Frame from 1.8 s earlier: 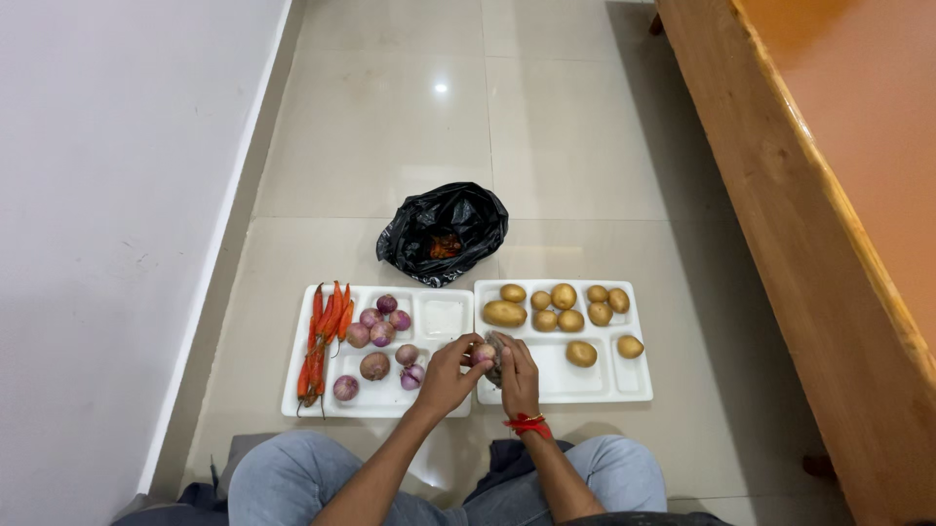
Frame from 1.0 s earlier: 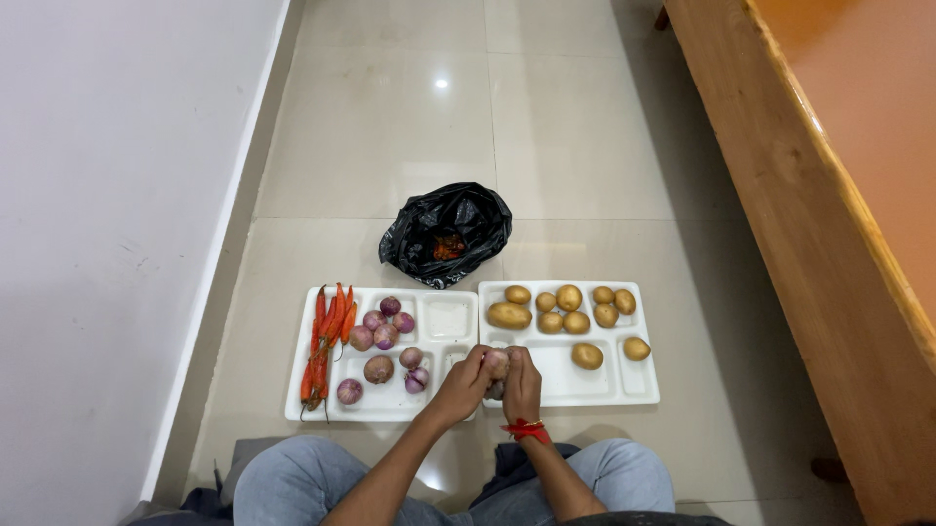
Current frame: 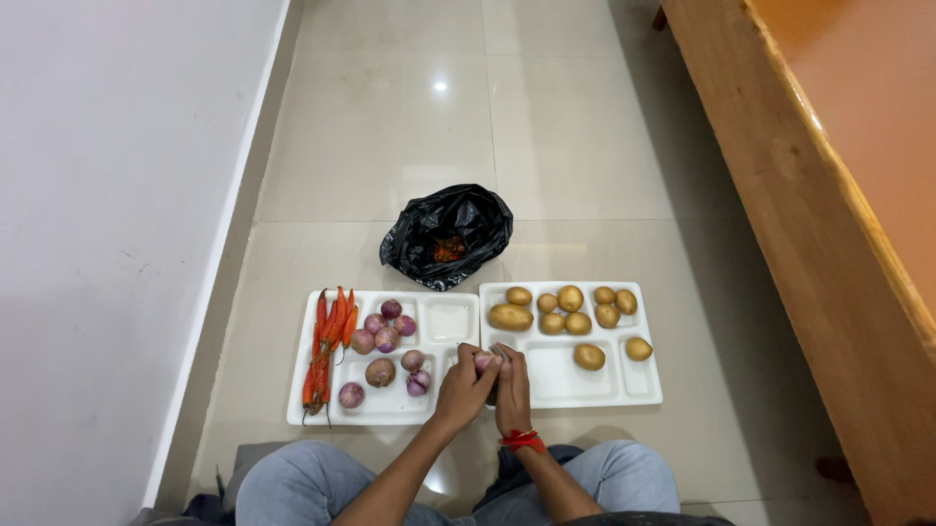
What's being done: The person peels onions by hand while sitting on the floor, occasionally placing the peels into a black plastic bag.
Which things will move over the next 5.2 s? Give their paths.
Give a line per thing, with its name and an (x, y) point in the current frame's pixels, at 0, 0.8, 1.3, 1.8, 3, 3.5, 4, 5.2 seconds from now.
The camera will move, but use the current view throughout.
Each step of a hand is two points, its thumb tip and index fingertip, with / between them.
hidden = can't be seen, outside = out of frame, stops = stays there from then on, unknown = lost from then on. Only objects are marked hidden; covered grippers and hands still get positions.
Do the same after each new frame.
small pale red onion: (486, 362) (498, 366) (478, 349) (471, 350) (483, 350) (484, 354) (479, 349) (487, 357)
left hand: (497, 360)/(481, 357) (501, 368)/(491, 359) (476, 346)/(479, 337) (468, 346)/(473, 338) (481, 346)/(484, 331) (489, 354)/(487, 338) (486, 356)/(482, 333) (493, 362)/(491, 340)
right hand: (507, 362)/(497, 347) (519, 358)/(508, 337) (496, 360)/(497, 343) (485, 368)/(480, 352) (504, 356)/(497, 343) stops

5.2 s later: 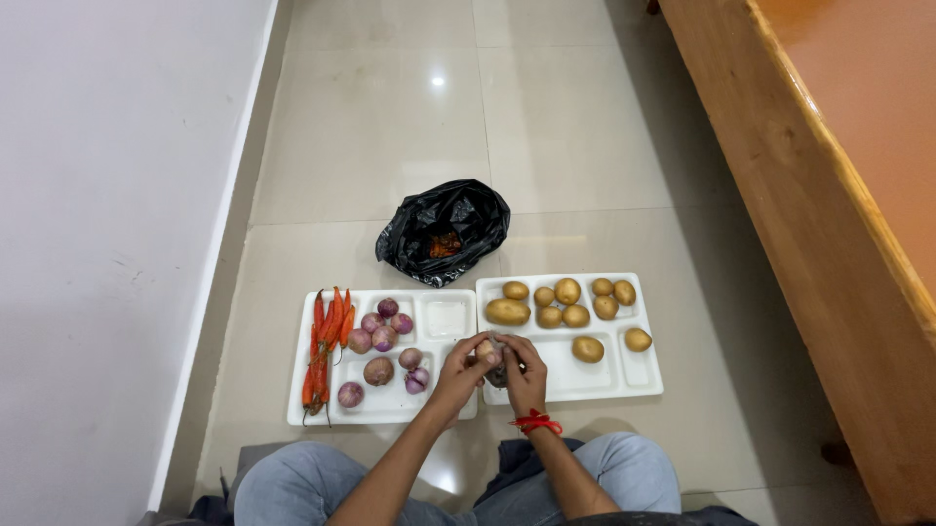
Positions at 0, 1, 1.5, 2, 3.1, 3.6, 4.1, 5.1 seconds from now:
small pale red onion: (487, 352) (460, 319) stops
grey cloth: (497, 370) (517, 338) (517, 336) (521, 337) (492, 366) (475, 368) (463, 387) (479, 382)
red chili pepper: hidden hidden hidden hidden (468, 349) (462, 358) (456, 366) (485, 359)
left hand: (494, 357)/(491, 335) (445, 287)/(439, 273) (434, 252)/(434, 252) (440, 262)/(434, 259) (447, 360)/(455, 344) (460, 362)/(464, 354) (456, 374)/(468, 357) (464, 381)/(479, 360)
right hand: (506, 350)/(497, 338) (524, 352)/(535, 315) (524, 344)/(536, 318) (525, 343)/(534, 319) (500, 365)/(499, 340) (476, 387)/(465, 364) (467, 376)/(461, 350) (481, 397)/(472, 378)

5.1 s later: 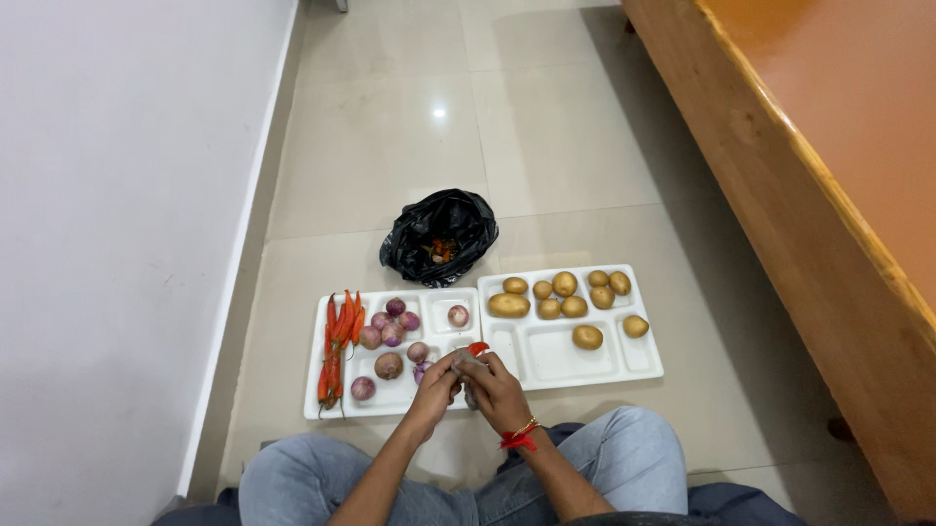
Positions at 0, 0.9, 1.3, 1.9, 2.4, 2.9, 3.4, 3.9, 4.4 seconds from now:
left hand: (458, 371)/(471, 352) (454, 372)/(464, 352) (461, 364)/(467, 379) (452, 363)/(463, 376) (454, 358)/(464, 372) (460, 364)/(472, 377) (462, 363)/(476, 374) (456, 360)/(467, 376) (456, 360)/(465, 377)
right hand: (472, 381)/(462, 365) (487, 362)/(481, 348) (474, 373)/(466, 356) (473, 369)/(467, 352) (466, 379)/(458, 361) (485, 365)/(477, 348) (490, 360)/(483, 345) (469, 378)/(462, 362) (476, 373)/(465, 358)

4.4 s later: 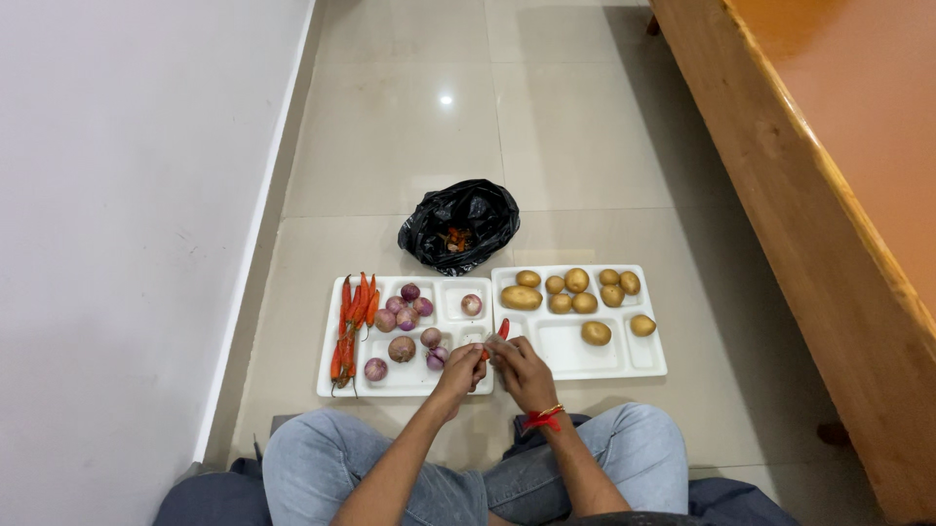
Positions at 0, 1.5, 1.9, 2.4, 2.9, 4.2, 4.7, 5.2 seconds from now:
red chili pepper: (499, 336) (495, 346) (494, 351) (494, 351) (499, 336) (492, 357) stops
left hand: (478, 346)/(485, 363) (490, 354)/(502, 361) (486, 354)/(499, 359) (489, 356)/(504, 354) (485, 354)/(501, 353) (488, 360)/(504, 353) (487, 363)/(508, 348) (486, 361)/(496, 363)
right hand: (499, 359)/(490, 343) (510, 352)/(503, 331) (511, 352)/(504, 329) (513, 353)/(505, 328) (498, 364)/(495, 338) (507, 359)/(498, 337) (513, 351)/(504, 328) (505, 359)/(499, 334)

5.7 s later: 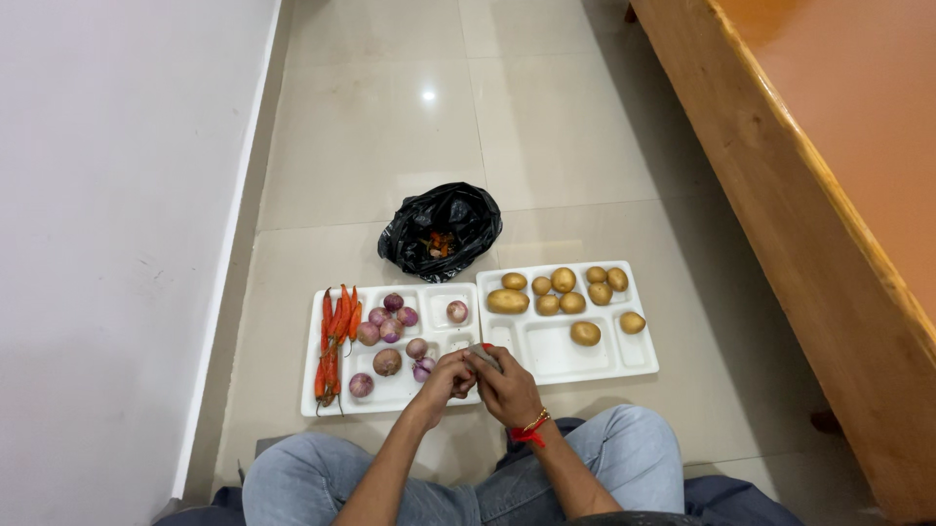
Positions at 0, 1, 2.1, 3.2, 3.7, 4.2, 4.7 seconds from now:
grey cloth: (483, 358) (483, 358) (474, 376) (476, 366) (462, 382) (465, 386) (471, 387)
red chili pepper: (484, 349) (478, 354) (471, 350) (469, 352) (467, 340) (469, 343) (476, 344)
left hand: (465, 372)/(479, 366) (464, 359)/(480, 346) (461, 351)/(478, 345) (461, 347)/(476, 346) (452, 339)/(466, 360) (455, 339)/(466, 364) (460, 346)/(478, 357)
right hand: (483, 377)/(469, 351) (488, 358)/(480, 341) (476, 364)/(469, 354) (477, 358)/(472, 347) (467, 374)/(457, 362) (464, 379)/(458, 371) (472, 373)/(468, 365)

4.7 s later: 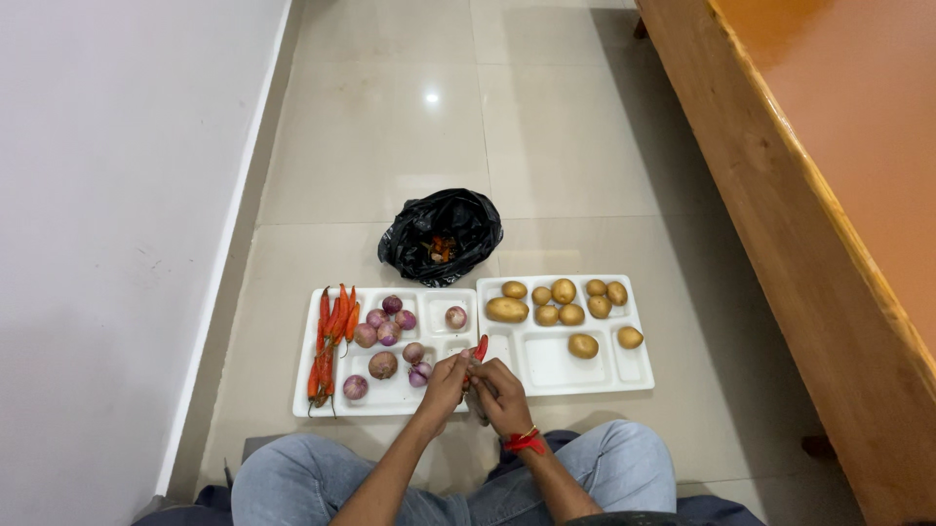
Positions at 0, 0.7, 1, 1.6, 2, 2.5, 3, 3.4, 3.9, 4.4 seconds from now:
grey cloth: (475, 394) (484, 380) (480, 381) (477, 375) (517, 357) (533, 340) (523, 339) (511, 338) (508, 340) (512, 331)
red chili pepper: (480, 351) (478, 358) (472, 361) (478, 361) (482, 360) (483, 360) (323, 305) (330, 302) hidden hidden
left hand: (464, 352)/(482, 364) (466, 353)/(482, 370) (463, 349)/(471, 373) (378, 326)/(375, 325) (448, 374)/(449, 353) (462, 361)/(464, 358) (320, 317)/(321, 317) (335, 318)/(331, 313) (442, 253)/(438, 250) (439, 251)/(432, 250)
right hand: (477, 381)/(472, 372) (487, 369)/(484, 361) (481, 364)/(479, 359) (487, 352)/(483, 344) (529, 336)/(529, 326) (541, 336)/(547, 313) (527, 332)/(529, 314) (518, 327)/(517, 313) (513, 327)/(513, 314) (529, 316)/(520, 303)

